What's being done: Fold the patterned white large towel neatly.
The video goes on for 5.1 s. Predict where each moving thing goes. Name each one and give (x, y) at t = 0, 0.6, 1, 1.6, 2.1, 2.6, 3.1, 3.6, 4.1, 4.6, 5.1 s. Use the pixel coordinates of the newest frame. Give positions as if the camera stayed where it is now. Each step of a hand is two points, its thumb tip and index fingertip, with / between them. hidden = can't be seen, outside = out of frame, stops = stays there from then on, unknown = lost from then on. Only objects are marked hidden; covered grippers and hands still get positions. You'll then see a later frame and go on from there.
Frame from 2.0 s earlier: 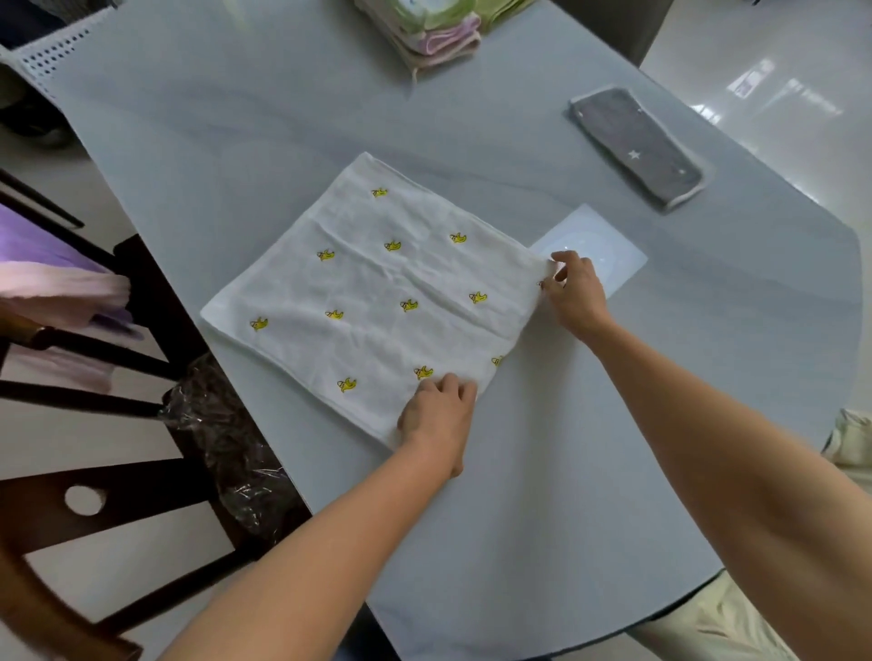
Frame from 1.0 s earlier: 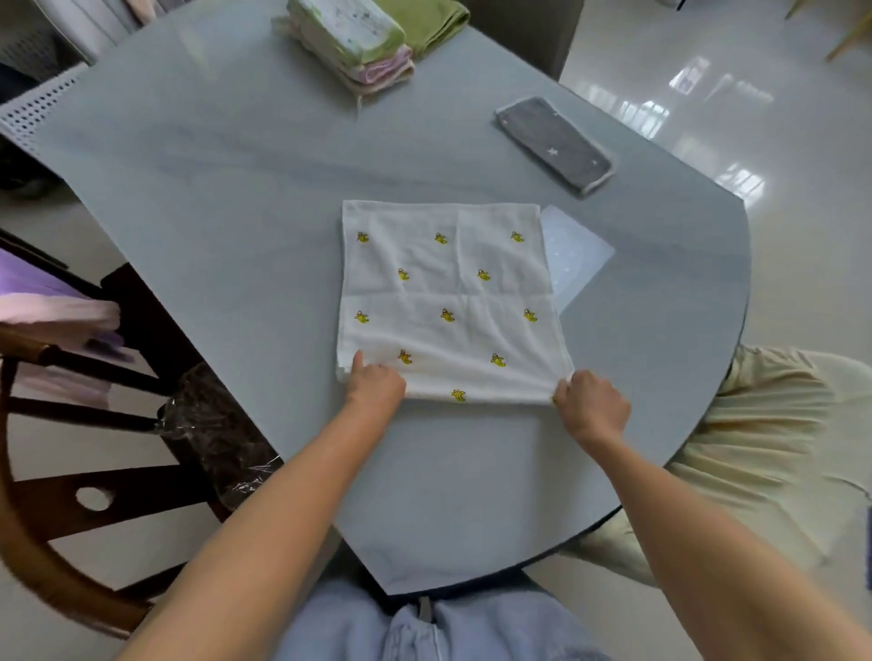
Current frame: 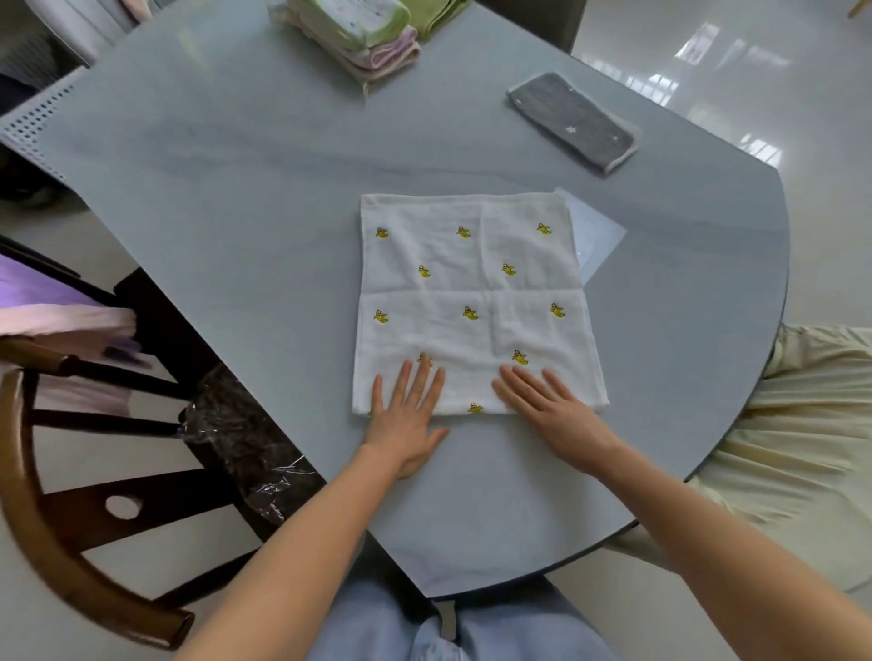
white towel with yellow pattern: (474, 300) (472, 300) (481, 372) (489, 346) (475, 334) (477, 334) (477, 325) (475, 332) (485, 340) (487, 329) (487, 321)
left hand: (446, 420)/(437, 366) (409, 392)/(448, 347) (395, 447)/(432, 455) (415, 296)/(410, 301) (436, 275)/(426, 274) (444, 282)/(459, 267) (535, 310)/(525, 263) (529, 309)/(521, 273) (425, 287)/(412, 265) (413, 277)/(402, 274) (391, 285)/(376, 285)
right hand: (552, 413)/(505, 379) (547, 393)/(523, 358) (566, 437)/(550, 449) (559, 314)/(554, 323) (509, 273)/(516, 281) (525, 271)/(544, 275) (583, 262)/(589, 274) (562, 307)/(571, 278) (517, 312)/(539, 282) (433, 313)/(445, 275) (431, 305)/(446, 268)

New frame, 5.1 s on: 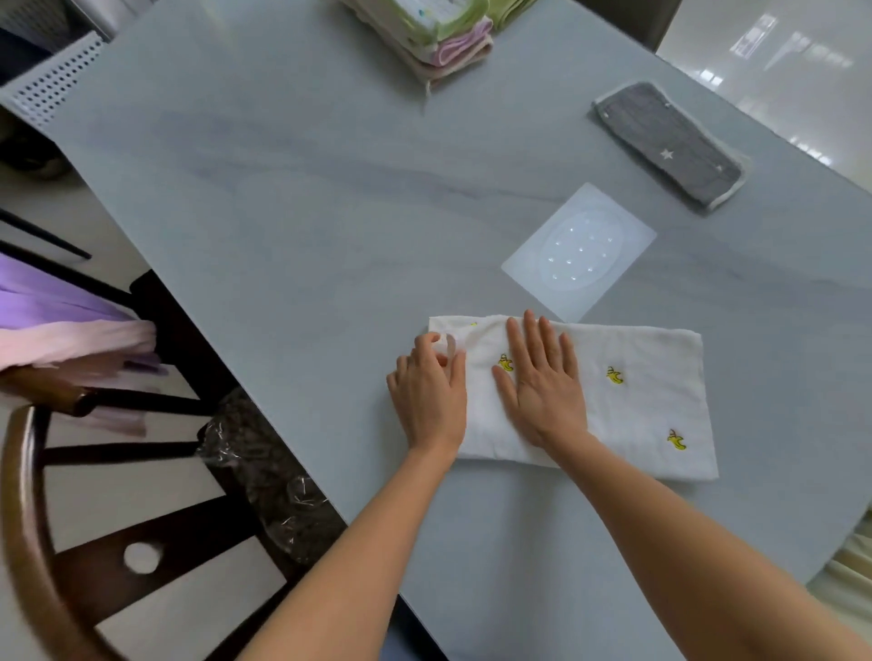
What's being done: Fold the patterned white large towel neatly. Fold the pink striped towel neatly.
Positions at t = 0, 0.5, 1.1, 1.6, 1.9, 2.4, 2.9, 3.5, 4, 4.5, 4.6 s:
white towel with yellow pattern: (572, 395) (569, 391) (568, 390) (558, 390) (552, 388) (542, 395) (541, 276) (543, 211) (553, 184) stops
left hand: (460, 344)/(440, 339) (441, 402)/(424, 410) (447, 391)/(436, 417) (417, 402)/(416, 359) (483, 399)/(480, 369) (483, 377)/(424, 352) (486, 210)/(482, 199) (521, 213)/(513, 173) (473, 265)/(462, 258) (97, 488)/(100, 475) outside
right hand: (503, 366)/(519, 320) (494, 409)/(506, 358) (512, 401)/(503, 357) (504, 422)/(503, 360) (529, 404)/(545, 353) (623, 403)/(695, 383) (609, 272)/(628, 278) (554, 253)/(597, 226) (545, 292)/(553, 294) (316, 427)/(330, 439) (227, 470)/(236, 486)

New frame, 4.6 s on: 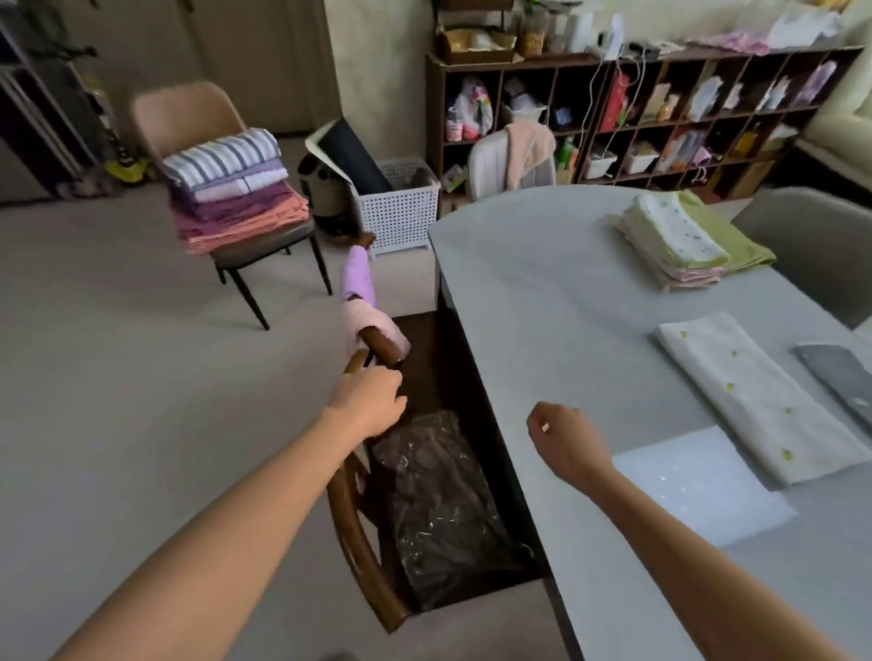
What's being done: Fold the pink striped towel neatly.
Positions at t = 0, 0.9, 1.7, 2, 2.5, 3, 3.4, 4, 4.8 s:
pink striped towel: (373, 324) (363, 346) (378, 314) (348, 242) (359, 216) (430, 205) (470, 215) (463, 245) (556, 281)
left hand: (407, 393)/(395, 398) (237, 350)/(247, 342) (309, 243)/(328, 252) (286, 156)/(298, 172) (304, 134)/(306, 136) (398, 119)/(392, 133) (440, 147)/(443, 156) (487, 162)/(498, 166) (528, 195)/(534, 205)
right hand: (536, 419)/(532, 432) (323, 332)/(321, 326) (333, 221)/(331, 226) (305, 151)/(307, 160) (321, 153)/(319, 158) (424, 141)/(419, 144) (478, 144)/(471, 148) (438, 192)/(444, 207) (477, 250)/(494, 250)

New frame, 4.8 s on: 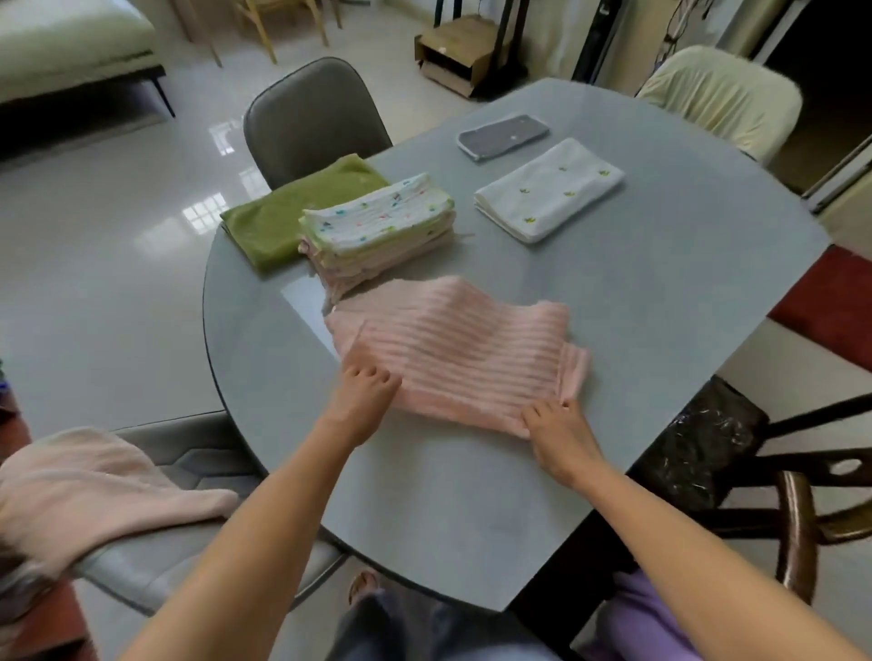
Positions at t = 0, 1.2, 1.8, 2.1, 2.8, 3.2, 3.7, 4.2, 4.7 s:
pink striped towel: (456, 352) (436, 400) (420, 408) (430, 403) (407, 399) (400, 406) (415, 410) (438, 414) (446, 416)
left hand: (375, 397)/(395, 382) (330, 384)/(305, 378) (279, 380)/(281, 379) (310, 382)/(296, 365) (286, 423)/(301, 389) (439, 415)/(439, 398) (523, 469)/(515, 456) (594, 535)/(602, 481) (614, 499)/(600, 489)
right hand: (547, 441)/(527, 417) (384, 428)/(380, 412) (335, 373)/(339, 366) (337, 334)/(348, 319) (355, 398)/(351, 370) (555, 415)/(573, 407) (593, 471)/(584, 457) (604, 394)/(606, 379) (600, 391)/(604, 391)

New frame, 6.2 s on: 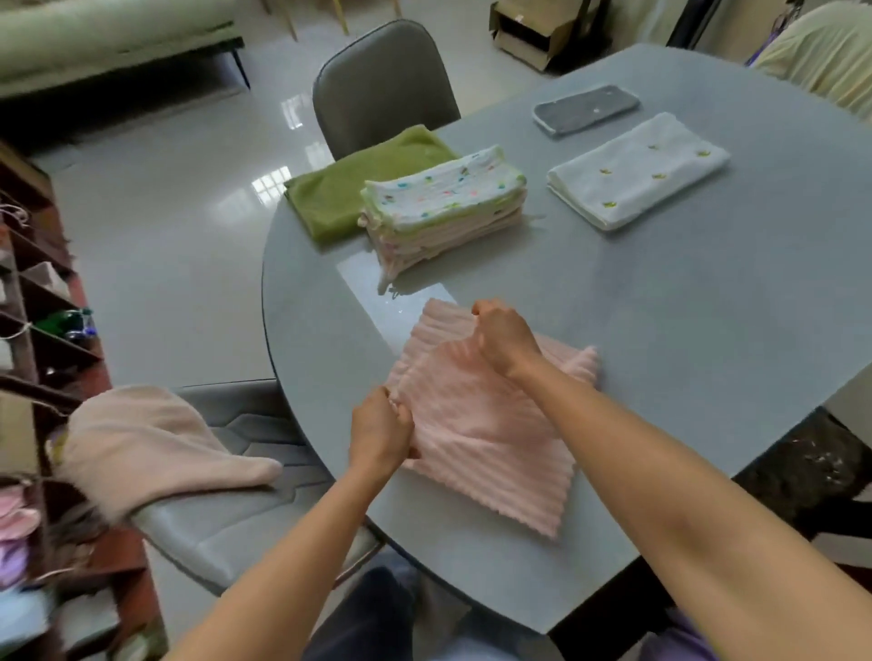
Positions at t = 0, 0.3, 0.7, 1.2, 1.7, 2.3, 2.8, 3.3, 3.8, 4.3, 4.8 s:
pink striped towel: (490, 416) (462, 411) (459, 413) (459, 407) (463, 405) (473, 398) (479, 398) (477, 392) (477, 390) (457, 388) (462, 388)
left hand: (393, 401)/(397, 411) (370, 405)/(362, 408) (416, 324)/(408, 325) (428, 295)/(426, 302) (440, 295)/(456, 287) (476, 311)/(482, 314) (467, 294)/(479, 285) (426, 322)/(412, 297) (379, 412)/(370, 410) (371, 411)/(386, 394) (556, 472)/(535, 431)
right hand: (490, 325)/(478, 319) (451, 318)/(445, 296) (449, 319)/(450, 317) (448, 304)/(451, 304) (501, 320)/(514, 323) (563, 337)/(564, 345) (576, 330)/(574, 326) (536, 364)/(559, 343) (422, 477)/(431, 439) (453, 449)/(458, 429) (588, 385)/(573, 378)

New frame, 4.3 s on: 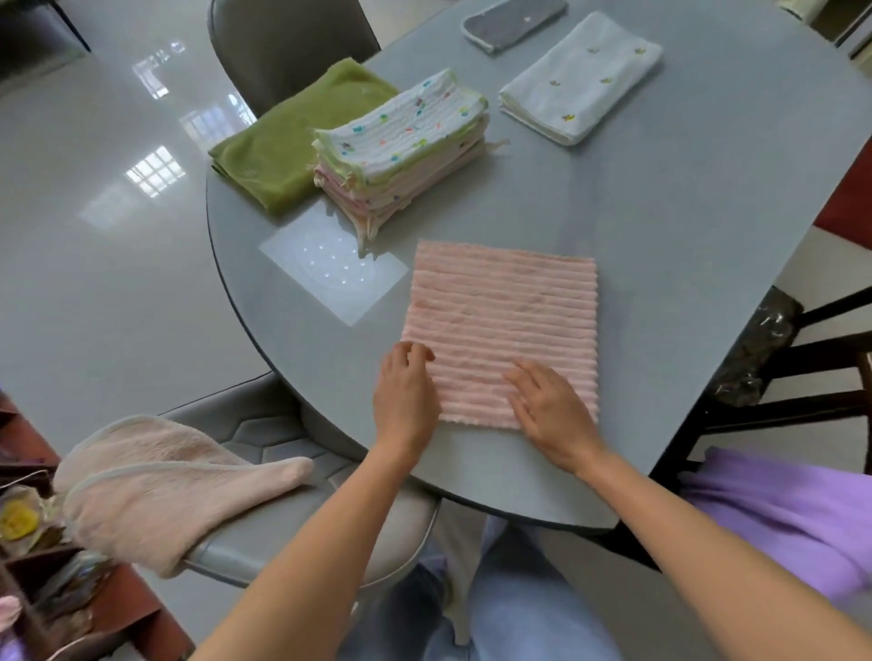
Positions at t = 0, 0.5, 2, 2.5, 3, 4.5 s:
pink striped towel: (500, 334) (496, 334) (583, 356) (555, 355) (560, 337) (549, 324)
left hand: (417, 379)/(427, 357) (610, 389)/(579, 357) (532, 366)/(527, 375) (486, 361)/(483, 371) (565, 370)/(556, 346) (508, 343)/(503, 355)
right hand: (512, 393)/(506, 374) (617, 301)/(595, 299) (620, 286)/(603, 285) (556, 280)/(550, 278) (573, 331)/(551, 306) (582, 280)/(588, 276)

